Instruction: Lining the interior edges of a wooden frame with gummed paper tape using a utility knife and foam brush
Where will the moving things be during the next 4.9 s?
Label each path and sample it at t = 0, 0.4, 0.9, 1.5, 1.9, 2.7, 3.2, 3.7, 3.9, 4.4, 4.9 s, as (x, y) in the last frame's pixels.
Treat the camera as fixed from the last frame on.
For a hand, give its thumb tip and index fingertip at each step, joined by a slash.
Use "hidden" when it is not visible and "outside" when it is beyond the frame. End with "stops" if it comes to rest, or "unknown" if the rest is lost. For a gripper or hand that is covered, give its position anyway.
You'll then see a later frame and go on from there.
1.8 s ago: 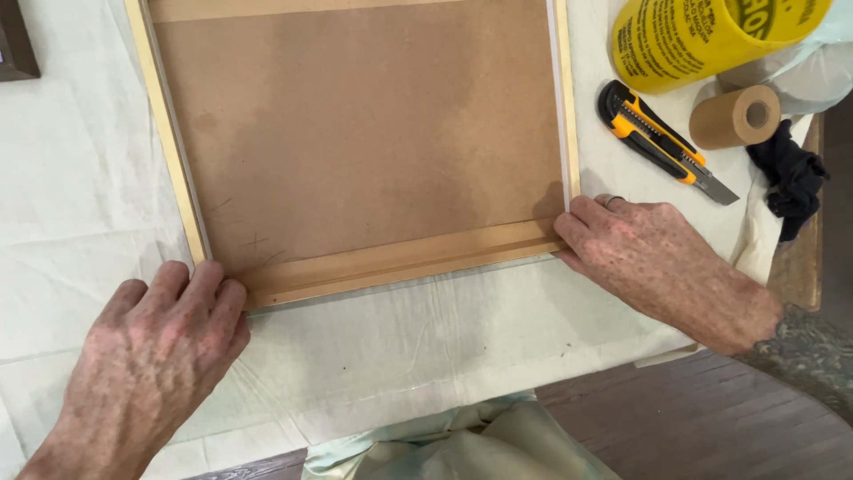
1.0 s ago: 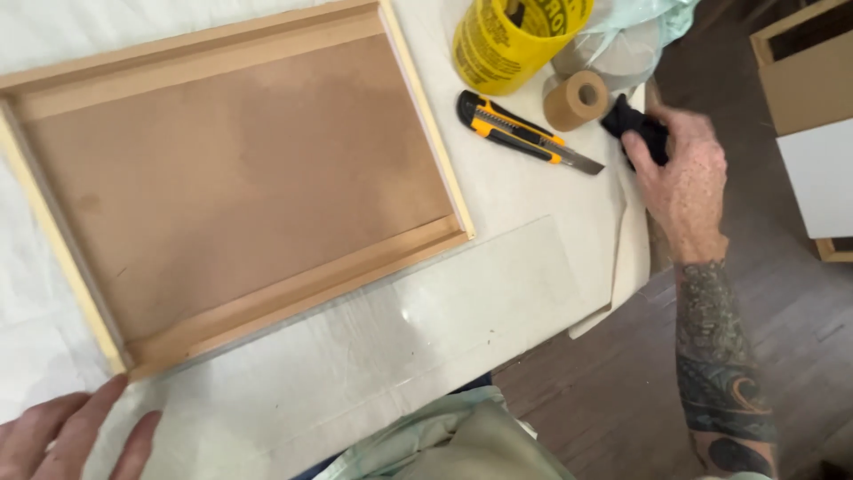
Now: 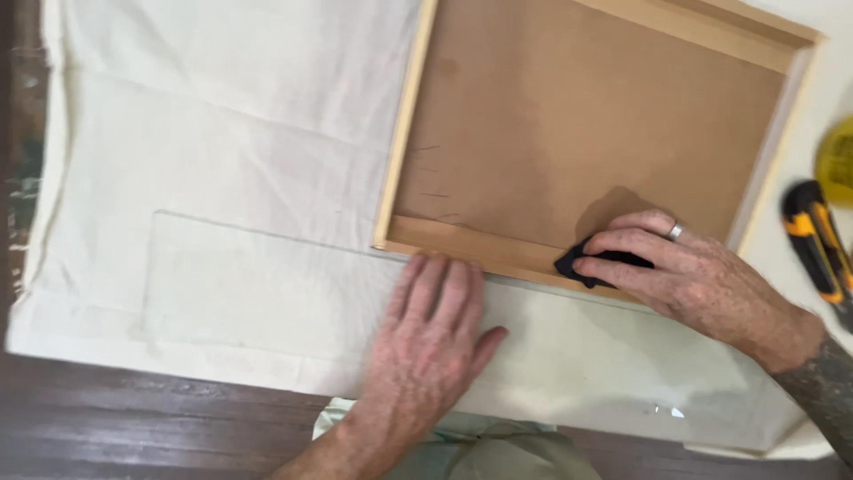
black cloth: (596, 264) (412, 221) (422, 233) (665, 294) (733, 260) (773, 271) (803, 280) (748, 305) (717, 304) (700, 308) (704, 296)
left hand: (505, 328)/(473, 267) (509, 325)/(474, 270) (506, 330)/(475, 270) (492, 316)/(470, 276) (498, 302)/(473, 280) (625, 324)/(623, 314) (680, 284)/(689, 291) (628, 322)/(657, 251) (601, 306)/(639, 214) (595, 305)/(640, 220) (597, 303)/(633, 214)
right hand: (613, 288)/(574, 261) (420, 222)/(396, 227) (439, 234)/(412, 228) (711, 295)/(645, 295) (779, 299)/(712, 265) (723, 269)/(712, 272) (760, 273)/(775, 255) (735, 309)/(720, 284) (720, 293)/(700, 301) (716, 295)/(685, 281) (725, 295)/(690, 277)

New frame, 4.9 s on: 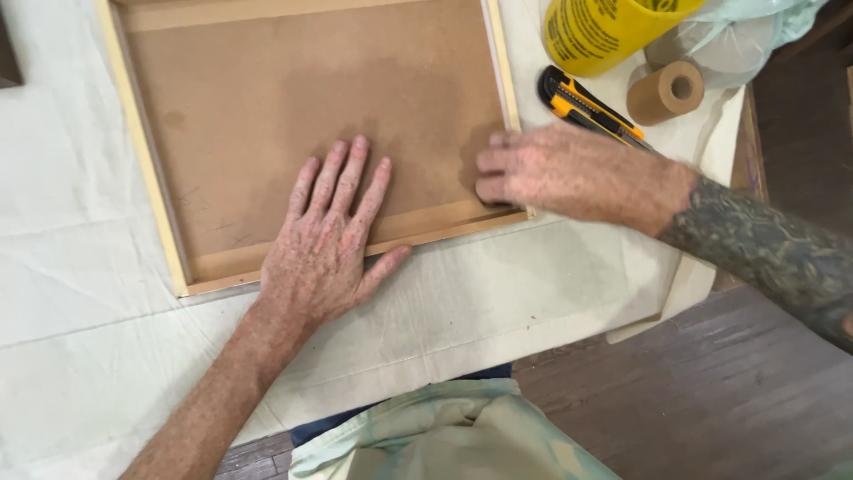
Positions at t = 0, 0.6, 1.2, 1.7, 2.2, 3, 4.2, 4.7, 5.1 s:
wooden frame with brown backing: (317, 129) (317, 129) (317, 129) (317, 129) (317, 129) (317, 129) hidden (301, 90) (343, 98)
black cloth: (493, 200) (515, 211) (389, 246) (242, 275) (328, 261) (502, 72) (778, 314) (478, 345) (478, 293)
left hand: (409, 250)/(386, 161) (195, 207)/(140, 121) (207, 198)/(145, 122) (181, 188)/(122, 123) (172, 196)/(120, 120) (292, 269)/(300, 243) unknown
right hand: (521, 190)/(484, 189) (527, 228)/(507, 210) (382, 260)/(368, 237) (240, 297)/(225, 265) (331, 270)/(318, 244) (516, 57)/(467, 16) unknown

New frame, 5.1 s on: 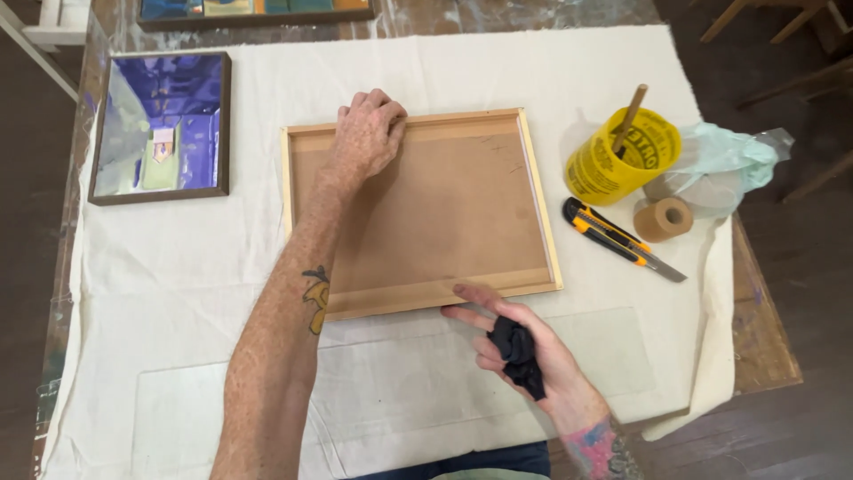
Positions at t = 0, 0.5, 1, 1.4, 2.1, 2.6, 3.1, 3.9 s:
wooden frame with brown backing: (420, 211) (422, 209) (422, 209) (422, 209) (422, 209) (422, 209) (422, 209) (396, 112)
black cloth: (517, 355) (580, 285) (494, 133) (503, 131) (294, 149) (401, 224) (485, 173) (561, 156)
left hand: (402, 121)/(401, 119) (331, 257)/(290, 193) (329, 330)/(290, 225) (327, 324)/(283, 220) (326, 325)/(280, 223) (329, 326)/(291, 223) (435, 350)/(440, 330) (324, 212)/(287, 184)
right hand: (495, 306)/(457, 291) (586, 256)/(564, 236) (495, 145)/(487, 129) (499, 136)/(493, 124) (300, 155)/(281, 138) (397, 231)/(384, 213) (473, 168)/(459, 126) (518, 98)/(514, 72)

